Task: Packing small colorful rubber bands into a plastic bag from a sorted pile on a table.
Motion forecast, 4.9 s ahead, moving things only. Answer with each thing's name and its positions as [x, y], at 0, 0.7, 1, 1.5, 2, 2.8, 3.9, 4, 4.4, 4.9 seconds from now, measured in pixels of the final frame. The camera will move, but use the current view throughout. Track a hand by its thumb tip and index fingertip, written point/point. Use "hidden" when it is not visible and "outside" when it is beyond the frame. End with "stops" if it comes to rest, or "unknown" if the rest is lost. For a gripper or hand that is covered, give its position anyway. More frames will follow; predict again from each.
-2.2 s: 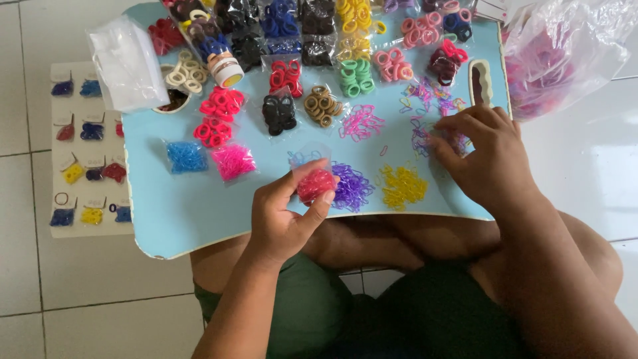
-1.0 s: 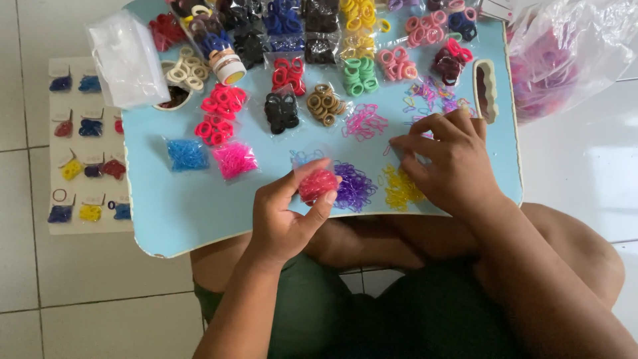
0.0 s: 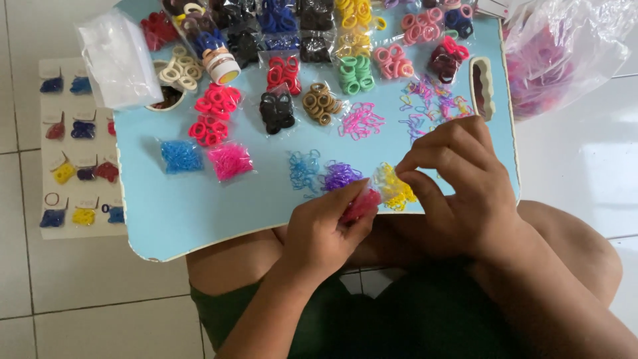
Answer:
small clear bag of red rubber bands: [363, 203] [323, 177] [299, 169] [304, 168] stops
left hand: [371, 210]/[365, 183] [332, 178]/[325, 155] [309, 169]/[297, 151] [314, 169]/[302, 150] [314, 169]/[302, 150] [314, 169]/[302, 150] [316, 172]/[309, 152] [316, 172]/[309, 152] [316, 171]/[309, 153] [323, 177]/[309, 151]
right hand: [408, 166]/[405, 172] [453, 130]/[445, 124] [432, 139]/[412, 129] [436, 146]/[410, 136] [410, 156]/[382, 141] [454, 149]/[426, 138] [436, 138]/[428, 128] [428, 131]/[428, 127] [441, 129]/[440, 124] [425, 137]/[425, 138]

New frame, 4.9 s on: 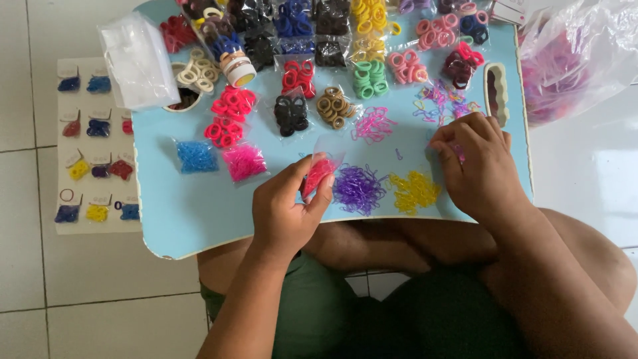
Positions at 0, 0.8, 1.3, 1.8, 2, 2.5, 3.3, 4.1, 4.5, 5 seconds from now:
small clear bag of red rubber bands: [319, 174] [320, 173] [319, 173] [320, 173] [320, 173] [319, 173] [297, 169] stops
tiny blue rubber band: [399, 154] [399, 154] [399, 154] [399, 154] [399, 154] [401, 154] [332, 164] hidden hidden hidden
small clump of multicolored rubber bands: hidden hidden hidden hidden hidden hidden hidden [458, 150] [469, 151] [417, 151]
left hand: [335, 181]/[321, 155] [327, 175]/[320, 157] [327, 176]/[322, 158] [328, 175]/[321, 156] [328, 176]/[322, 157] [328, 176]/[322, 156] [309, 169]/[299, 152] [311, 172]/[300, 154] stops
right hand: [437, 142]/[436, 143] [457, 138]/[430, 119] [464, 143]/[430, 125] [420, 153]/[389, 132] [464, 151]/[431, 132] [429, 174]/[402, 153] [360, 183]/[334, 168] [470, 156]/[468, 146] [485, 148]/[482, 147] [423, 145]/[418, 141]

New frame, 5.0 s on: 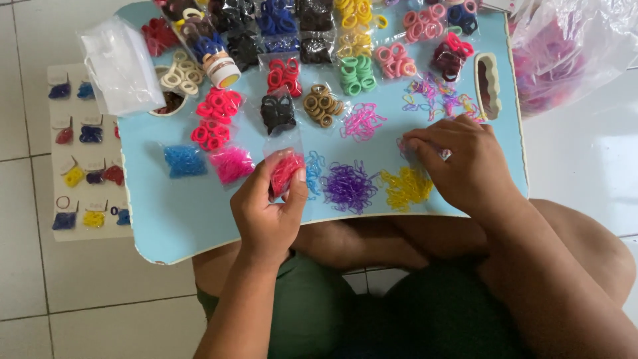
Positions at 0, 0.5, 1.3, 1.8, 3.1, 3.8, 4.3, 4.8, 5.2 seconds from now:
small clear bag of red rubber bands: [286, 171] [287, 170] [293, 172] [352, 213] [287, 182] stops
tiny red rubber band: hidden [402, 137] [395, 146] [388, 205] hidden hidden hidden hidden hidden
left hand: [303, 174]/[287, 154] [299, 172]/[289, 155] [304, 174]/[292, 155] [366, 219]/[353, 198] [300, 180]/[286, 166] stops
right hand: [412, 141]/[408, 137] [407, 157]/[406, 147] [398, 143]/[401, 141] [398, 199]/[402, 196] [439, 153]/[420, 141] [430, 141]/[413, 126] [417, 137]/[404, 129] [435, 143]/[418, 139] [410, 153]/[383, 148]

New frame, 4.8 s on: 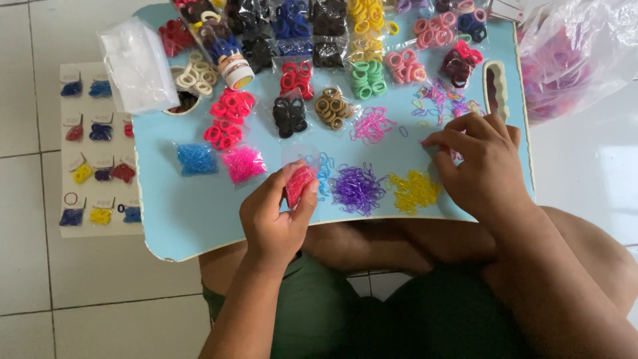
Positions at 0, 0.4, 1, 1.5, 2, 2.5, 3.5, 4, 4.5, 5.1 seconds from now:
tiny blue rubber band: [403, 131] [403, 131] [402, 134] [398, 136] [395, 139] [390, 141] [361, 153] [326, 163] hidden hidden
right hand: [442, 146]/[426, 142] [418, 156]/[391, 151] [427, 152]/[405, 136] [391, 130]/[391, 125] [384, 137]/[390, 135] [403, 147]/[399, 141] [388, 170]/[371, 163] [359, 174]/[336, 169] [381, 178]/[357, 176] [393, 170]/[389, 157]

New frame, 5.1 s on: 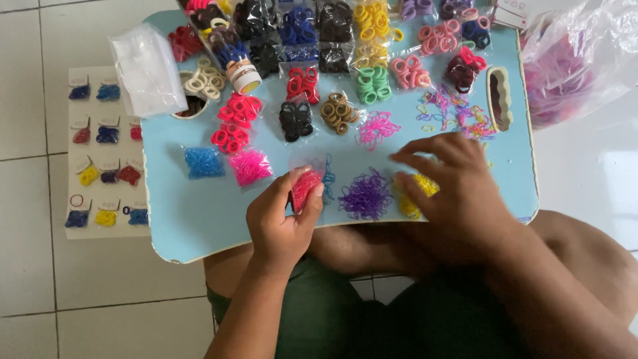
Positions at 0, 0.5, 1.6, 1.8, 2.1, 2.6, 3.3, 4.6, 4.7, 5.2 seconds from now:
small clear bag of red rubber bands: [305, 186] [306, 186] [306, 187] [306, 187] [306, 187] [306, 187] [304, 186] [374, 213] [376, 211] [393, 221]
small clump of multicolored rubber bands: hidden [465, 146] [414, 148] stops
left hand: [322, 191]/[305, 170] [318, 185]/[306, 171] [318, 185]/[306, 171] [318, 185]/[306, 170] [318, 186]/[307, 171] [318, 186]/[304, 172] [317, 185]/[302, 171] [384, 215]/[376, 195] [386, 216]/[378, 194] [400, 225]/[405, 198]
right hand: [398, 174]/[394, 161] [466, 153]/[466, 135] [433, 148]/[428, 137] [435, 144]/[429, 131] [432, 160]/[426, 152] [421, 173]/[403, 168] [419, 168]/[385, 161] [411, 196]/[409, 192] [414, 195]/[405, 188] [401, 230]/[395, 227]

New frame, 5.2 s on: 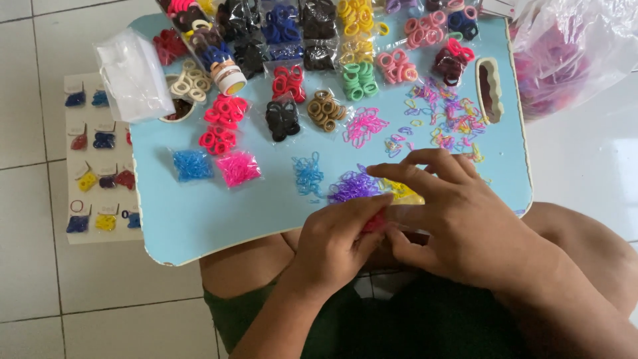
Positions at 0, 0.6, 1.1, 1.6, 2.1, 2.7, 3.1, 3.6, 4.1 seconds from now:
small clear bag of red rubber bands: [377, 219] [378, 223] [350, 211] [295, 193] stops
left hand: [385, 224]/[389, 196] [388, 225]/[392, 198] [355, 215]/[351, 196] [307, 192]/[295, 177] [308, 192]/[297, 177] stops
right hand: [384, 229]/[379, 226] [393, 232]/[381, 234] [432, 216]/[414, 187] [400, 150]/[396, 143] [414, 142]/[409, 127] [405, 146]/[399, 135] [404, 144]/[402, 136] [416, 145]/[414, 141] [404, 162]/[404, 156]

